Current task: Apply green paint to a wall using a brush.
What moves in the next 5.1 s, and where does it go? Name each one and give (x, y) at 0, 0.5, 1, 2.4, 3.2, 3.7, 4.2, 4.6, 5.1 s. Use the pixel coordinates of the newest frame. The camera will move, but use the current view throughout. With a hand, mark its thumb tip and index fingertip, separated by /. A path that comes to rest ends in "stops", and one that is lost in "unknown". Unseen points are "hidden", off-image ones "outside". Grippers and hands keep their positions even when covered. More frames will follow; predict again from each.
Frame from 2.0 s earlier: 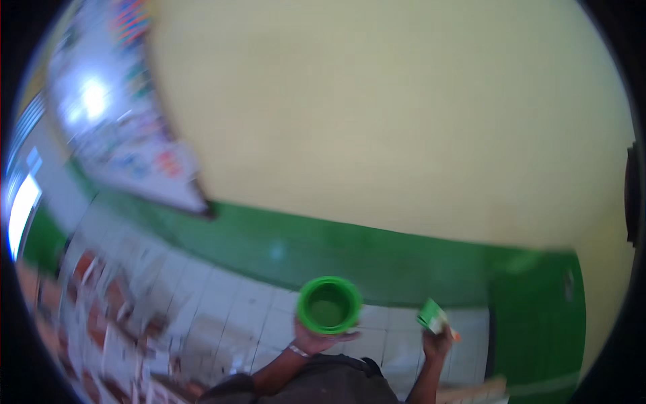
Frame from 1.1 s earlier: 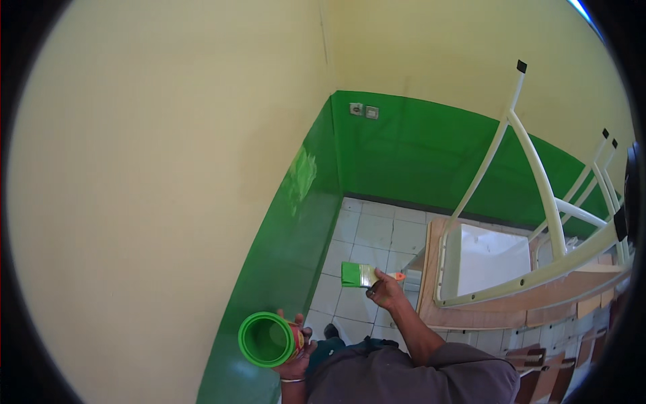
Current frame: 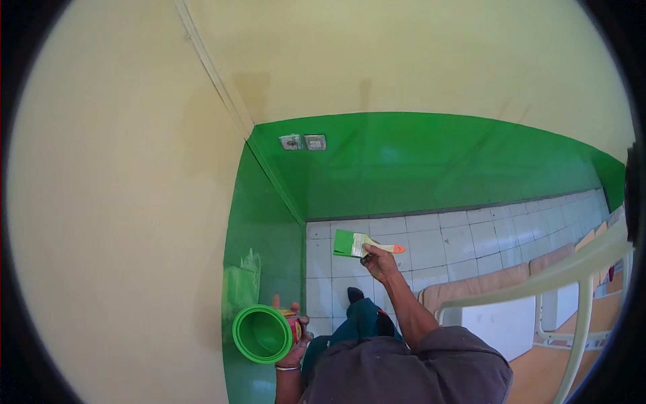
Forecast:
open can of green paint: (265, 333) (280, 279) (304, 251) (306, 257) (309, 262) (311, 262) (308, 265) stops
paintbrush with orange-tipped handle: (364, 245) (364, 230) (350, 216) (331, 229) (338, 237) (329, 200) (316, 190) (318, 187) (318, 195)
left hand: (258, 322)/(276, 298) (276, 268)/(292, 250) (302, 243)/(311, 232) (298, 264)/(310, 249) (298, 270)/(312, 254) (299, 272)/(309, 256) (297, 271)/(307, 256) stops
right hand: (366, 246)/(362, 239) (364, 230)/(362, 225) (350, 218)/(349, 210) (330, 233)/(328, 224) (334, 243)/(333, 233) (329, 201)/(325, 197) (319, 191)/(312, 187) (320, 188)/(314, 185) (319, 195)/(313, 192)

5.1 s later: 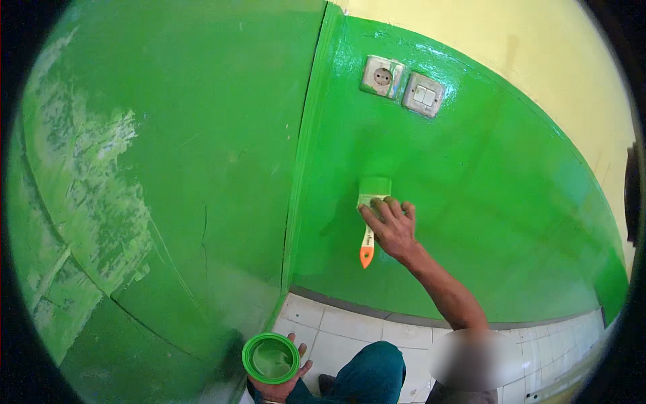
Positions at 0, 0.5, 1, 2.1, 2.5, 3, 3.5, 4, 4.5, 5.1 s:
open can of green paint: (272, 360) (270, 359) (268, 358) (265, 358) (272, 352) (294, 338) (296, 338) (295, 337) (294, 327) (294, 316)
paintbrush with orange-tipped handle: (371, 216) (372, 214) (371, 213) (367, 224) (390, 255) (343, 317) (307, 326) (325, 311) (353, 305) (355, 325)
right hand: (372, 220)/(365, 205) (372, 219)/(366, 206) (373, 221)/(364, 206) (369, 228)/(363, 212) (382, 259)/(387, 242) (334, 332)/(331, 316) (315, 338)/(310, 323) (321, 329)/(320, 311) (341, 320)/(342, 300) (353, 337)/(352, 325)

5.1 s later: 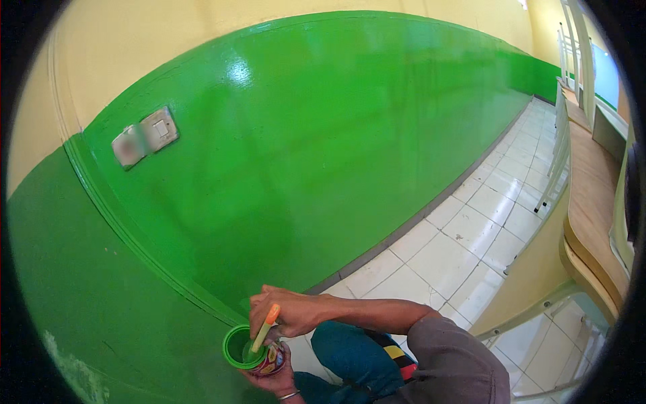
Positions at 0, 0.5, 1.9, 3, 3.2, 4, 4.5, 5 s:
paintbrush with orange-tipped handle: (260, 335) (348, 216) (350, 165) (366, 146) (372, 147) (362, 169) (356, 168) (337, 197)
right hand: (270, 344)/(257, 338) (349, 223)/(347, 211) (351, 169)/(350, 159) (363, 147)/(367, 143) (364, 148)/(369, 143) (354, 171)/(359, 164) (353, 171)/(356, 164) (338, 200)/(334, 190)

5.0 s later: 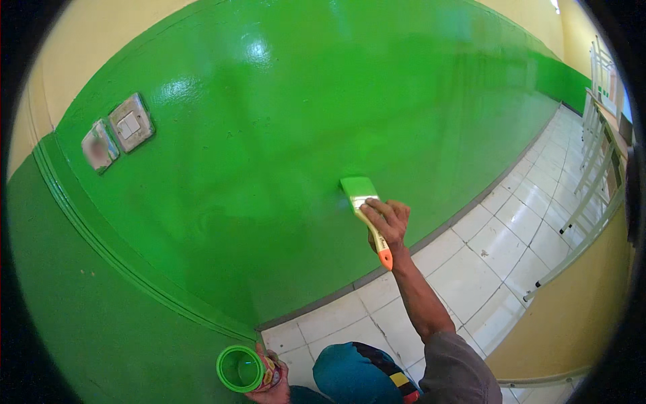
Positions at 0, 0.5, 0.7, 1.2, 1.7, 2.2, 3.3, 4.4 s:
open can of green paint: (247, 370) (244, 368) (243, 369) (243, 367) (241, 365) (243, 355) outside outside
paintbrush with orange-tipped handle: (366, 213) (364, 215) (381, 199) (396, 165) (423, 110) (429, 112) (200, 236) (49, 148)
left hand: (235, 381)/(249, 355) (233, 379)/(247, 353) (233, 379)/(247, 352) (234, 377)/(247, 352) (234, 372)/(246, 349) (236, 368)/(248, 346) outside/(288, 401) outside
right hand: (367, 216)/(363, 206) (364, 216)/(361, 205) (369, 202)/(373, 191) (386, 169)/(390, 158) (415, 108)/(418, 105) (417, 106)/(423, 102) (203, 237)/(197, 221) (41, 162)/(49, 142)

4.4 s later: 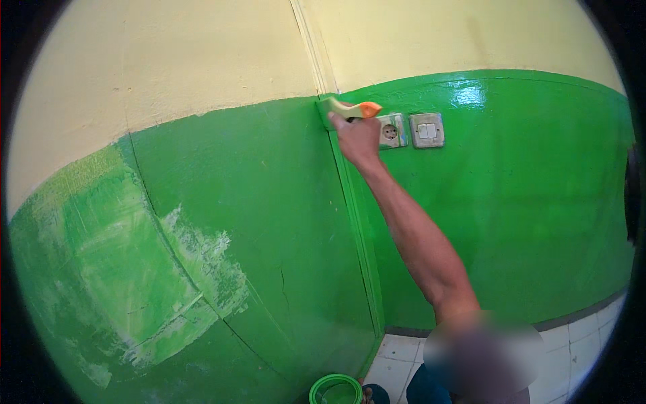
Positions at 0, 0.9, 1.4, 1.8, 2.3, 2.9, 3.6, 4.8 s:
paintbrush with orange-tipped handle: (342, 110) (358, 123) (348, 129) (353, 161) (372, 254) (361, 166) (368, 223) (366, 218)
right hand: (334, 114)/(341, 106) (359, 114)/(360, 120) (348, 121)/(348, 126) (351, 154)/(353, 158) (371, 250)/(372, 252) (346, 169)/(352, 156) (352, 225)/(357, 215) (357, 219)/(359, 209)

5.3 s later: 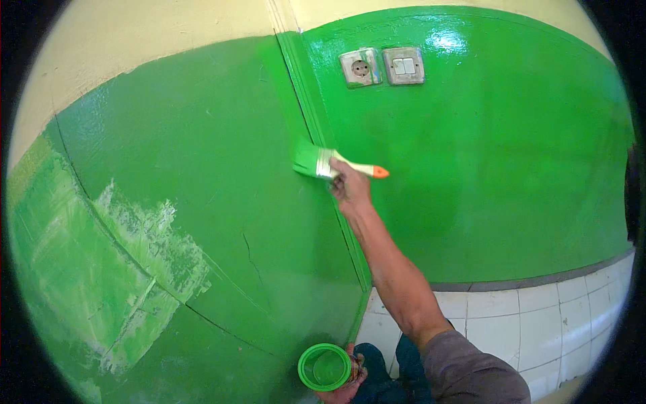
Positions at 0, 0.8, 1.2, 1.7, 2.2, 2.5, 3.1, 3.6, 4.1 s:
open can of green paint: (327, 368) (322, 370) (324, 373) (324, 372) (327, 368) (340, 351) (360, 338) (359, 338) (357, 332)
paintbrush with orange-tipped handle: (333, 165) (333, 132) (370, 241) (356, 208) (345, 147) (362, 272) (352, 327) (345, 335) (369, 295)
left hand: (311, 376)/(342, 356) (311, 376)/(337, 357) (311, 371)/(334, 353) (313, 369)/(334, 351) (316, 365)/(337, 346) (319, 351)/(345, 332) (332, 341)/(352, 324) (328, 342)/(349, 323) (328, 338)/(349, 319)
right hand: (333, 161)/(333, 160) (330, 126)/(338, 119) (363, 239)/(371, 233) (355, 203)/(358, 198) (335, 150)/(344, 138) (358, 280)/(352, 246) (357, 338)/(342, 328) (357, 341)/(350, 331) (365, 302)/(363, 289)

